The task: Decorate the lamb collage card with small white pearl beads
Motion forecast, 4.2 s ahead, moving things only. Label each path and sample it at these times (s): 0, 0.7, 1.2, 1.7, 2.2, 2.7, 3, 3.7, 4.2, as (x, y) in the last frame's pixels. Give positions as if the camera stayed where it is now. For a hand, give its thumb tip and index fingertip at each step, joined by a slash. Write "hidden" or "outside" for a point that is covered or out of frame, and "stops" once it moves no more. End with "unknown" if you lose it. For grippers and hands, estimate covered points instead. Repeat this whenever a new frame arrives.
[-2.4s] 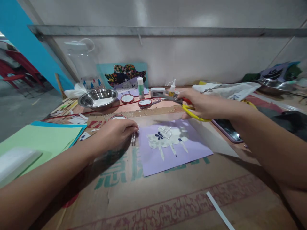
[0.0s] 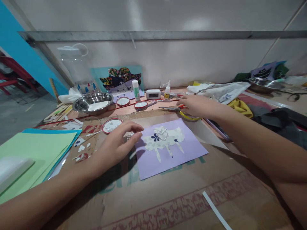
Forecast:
white pearl bead strip: (130, 134) (133, 140) hidden hidden hidden hidden hidden hidden hidden
left hand: (140, 132)/(141, 132) (145, 138)/(147, 132) (149, 143)/(148, 137) (148, 143)/(148, 139) stops
right hand: (181, 110)/(177, 110) (146, 141)/(146, 142) (163, 125)/(160, 127) (162, 128)/(161, 130) (163, 128)/(161, 132) (163, 129)/(162, 131) (163, 128)/(161, 131) (162, 128)/(161, 132) (165, 129)/(163, 133)

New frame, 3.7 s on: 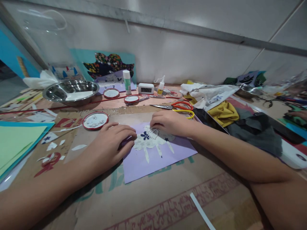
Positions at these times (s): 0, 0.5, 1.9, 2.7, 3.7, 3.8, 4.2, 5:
white pearl bead strip: hidden hidden (124, 137) (131, 146) (134, 146) (134, 146) (130, 146) (127, 146)
left hand: (133, 141)/(137, 139) (134, 141)/(137, 139) (129, 146)/(133, 130) (127, 132)/(131, 130) (132, 138)/(133, 138) (131, 137)/(131, 137) (129, 141)/(126, 143) (126, 139)/(130, 142)
right hand: (153, 125)/(152, 129) (156, 127)/(153, 131) (140, 155)/(140, 158) (139, 145)/(137, 141) (141, 144)/(133, 143) (140, 144)/(133, 143) (139, 153)/(137, 153) (138, 163)/(135, 164)

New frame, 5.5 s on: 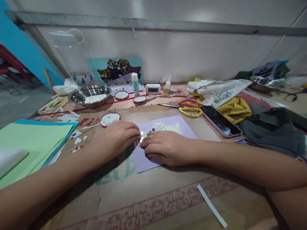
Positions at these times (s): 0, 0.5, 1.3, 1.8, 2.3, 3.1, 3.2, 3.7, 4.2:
red and yellow scissors: (182, 107) (182, 107) (182, 107) (181, 108) (179, 101) (172, 126) (171, 128) (169, 131) (175, 126)
left hand: (139, 137)/(140, 139) (138, 133)/(137, 134) (137, 134)/(138, 136) (137, 135)/(138, 139) (137, 134)/(137, 136) (136, 133)/(135, 134) (135, 133)/(135, 135) (137, 136)/(138, 138) (134, 133)/(134, 134)
right hand: (149, 155)/(146, 157) (149, 157)/(147, 159) (152, 150)/(147, 151) (187, 109)/(176, 103) (181, 108)/(173, 98) (180, 129)/(169, 125) (179, 130)/(169, 125) (174, 135)/(165, 128) (180, 131)/(171, 126)

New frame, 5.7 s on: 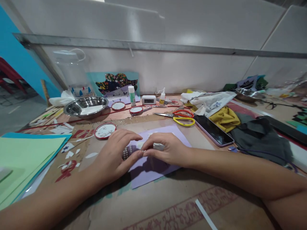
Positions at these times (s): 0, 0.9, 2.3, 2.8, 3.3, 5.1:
white pearl bead strip: (128, 152) (128, 151) (126, 155) (127, 156) (127, 158) (131, 153)
left hand: (141, 150)/(141, 141) (142, 151)/(141, 144) (128, 137)/(130, 135) (129, 151)/(132, 148) (129, 151)/(130, 154) (133, 141)/(133, 143)
right hand: (142, 154)/(142, 154) (158, 129)/(156, 131) (158, 132)/(155, 135) (143, 183)/(142, 175) (144, 179)/(141, 174) (178, 119)/(170, 115)

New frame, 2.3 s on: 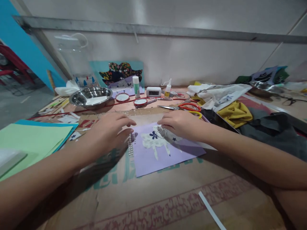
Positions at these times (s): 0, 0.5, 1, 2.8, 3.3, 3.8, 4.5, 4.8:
red and yellow scissors: (182, 109) (182, 109) (182, 109) (179, 110) (177, 122) (172, 131) (173, 132) (181, 110)
left hand: (132, 128)/(134, 126) (133, 142)/(137, 139) (134, 142)/(134, 144) (137, 133)/(137, 134) (138, 133)/(137, 135) (138, 134)/(138, 136) (137, 134)/(136, 136) (136, 132)/(135, 135)
right hand: (162, 125)/(159, 127) (147, 173)/(146, 165) (148, 169)/(146, 164) (184, 112)/(175, 108) (177, 126)/(169, 118) (175, 137)/(168, 130) (176, 134)/(167, 130) (184, 113)/(175, 110)

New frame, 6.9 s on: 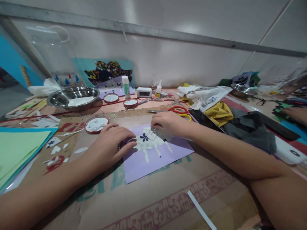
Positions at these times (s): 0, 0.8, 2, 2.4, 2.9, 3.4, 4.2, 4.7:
white pearl bead strip: (119, 146) (118, 144) (119, 149) (117, 149) (127, 158) (136, 146) (137, 148) (130, 157)
left hand: (135, 143)/(135, 140) (122, 130)/(123, 130) (126, 144)/(135, 135) (120, 135)/(128, 128) (125, 134)/(134, 129) (128, 136)/(132, 135) (132, 140)/(134, 139) (133, 144)/(133, 145)

